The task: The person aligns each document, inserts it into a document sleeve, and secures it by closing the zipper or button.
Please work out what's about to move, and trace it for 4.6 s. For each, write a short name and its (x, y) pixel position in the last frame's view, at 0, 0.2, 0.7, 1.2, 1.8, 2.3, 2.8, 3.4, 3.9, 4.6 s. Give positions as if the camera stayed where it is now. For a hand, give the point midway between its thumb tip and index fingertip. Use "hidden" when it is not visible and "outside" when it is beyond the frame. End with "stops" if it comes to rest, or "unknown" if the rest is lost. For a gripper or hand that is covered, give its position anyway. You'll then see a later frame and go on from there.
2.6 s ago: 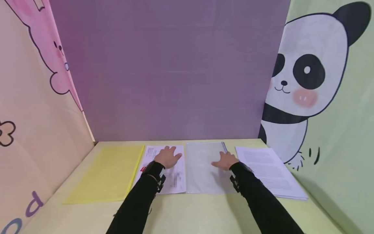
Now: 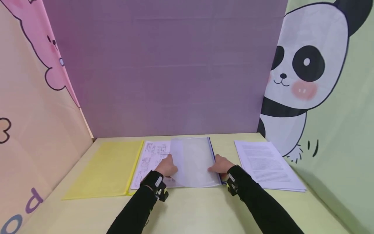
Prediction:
clear document sleeve with blue zipper: (193, 162) (191, 162) (185, 162) (180, 163) (178, 163) (180, 164) stops
left hand: (175, 164) (172, 164) (164, 165) (157, 166) (171, 178) (182, 181) stops
right hand: (213, 165) (210, 165) (204, 172) (207, 190) (197, 195) (189, 200) (178, 200) (181, 201) (185, 201) (189, 197)

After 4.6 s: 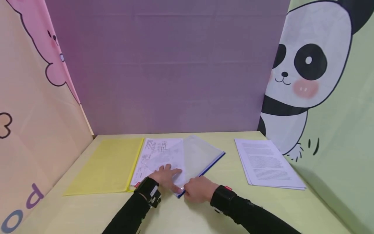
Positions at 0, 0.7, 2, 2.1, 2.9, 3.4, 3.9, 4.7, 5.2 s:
right hand: (189, 194) (191, 193) (194, 189) (195, 189) (196, 187) (197, 186) (197, 186) (199, 184) (200, 184)

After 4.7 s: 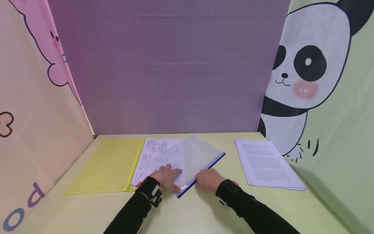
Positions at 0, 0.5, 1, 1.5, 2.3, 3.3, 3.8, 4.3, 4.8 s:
right hand: (199, 184) (200, 184) (203, 181) (204, 180) (207, 178) (208, 176) (210, 174) (211, 176) (207, 183)

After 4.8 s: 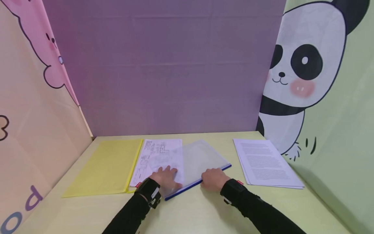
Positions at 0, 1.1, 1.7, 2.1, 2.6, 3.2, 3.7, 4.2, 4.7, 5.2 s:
right hand: (206, 183) (211, 180) (213, 180) (216, 178) (217, 177) (221, 175) (222, 174) (226, 173) (229, 171) (231, 171)

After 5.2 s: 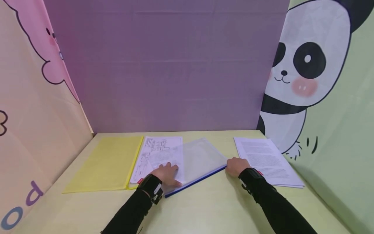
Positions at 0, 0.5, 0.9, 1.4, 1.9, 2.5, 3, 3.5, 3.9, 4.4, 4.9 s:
clear document sleeve with blue zipper: (187, 161) (187, 161) (187, 161) (186, 163) (186, 163) (184, 162) (178, 161) (176, 160) stops
stack of printed text pages: (266, 161) (266, 161) (266, 161) (266, 161) (266, 161) (266, 161) (262, 160) (259, 160) (256, 160) stops
left hand: (181, 177) (181, 177) (181, 177) (184, 180) (184, 189) (182, 184) (182, 181) stops
right hand: (231, 169) (233, 169) (234, 168) (233, 166) (230, 164) (261, 161) (273, 167) (280, 169) (274, 170) (271, 170) (274, 165)

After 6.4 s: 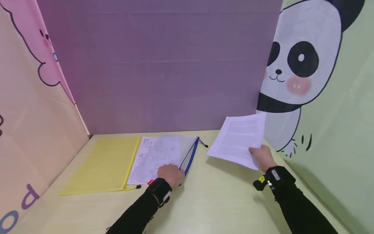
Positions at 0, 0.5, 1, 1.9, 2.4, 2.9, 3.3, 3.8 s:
stack of printed text pages: (240, 140) (224, 140) (210, 149) (208, 159) (207, 159) stops
right hand: (250, 148) (233, 148) (221, 155) (218, 163) (217, 163) stops

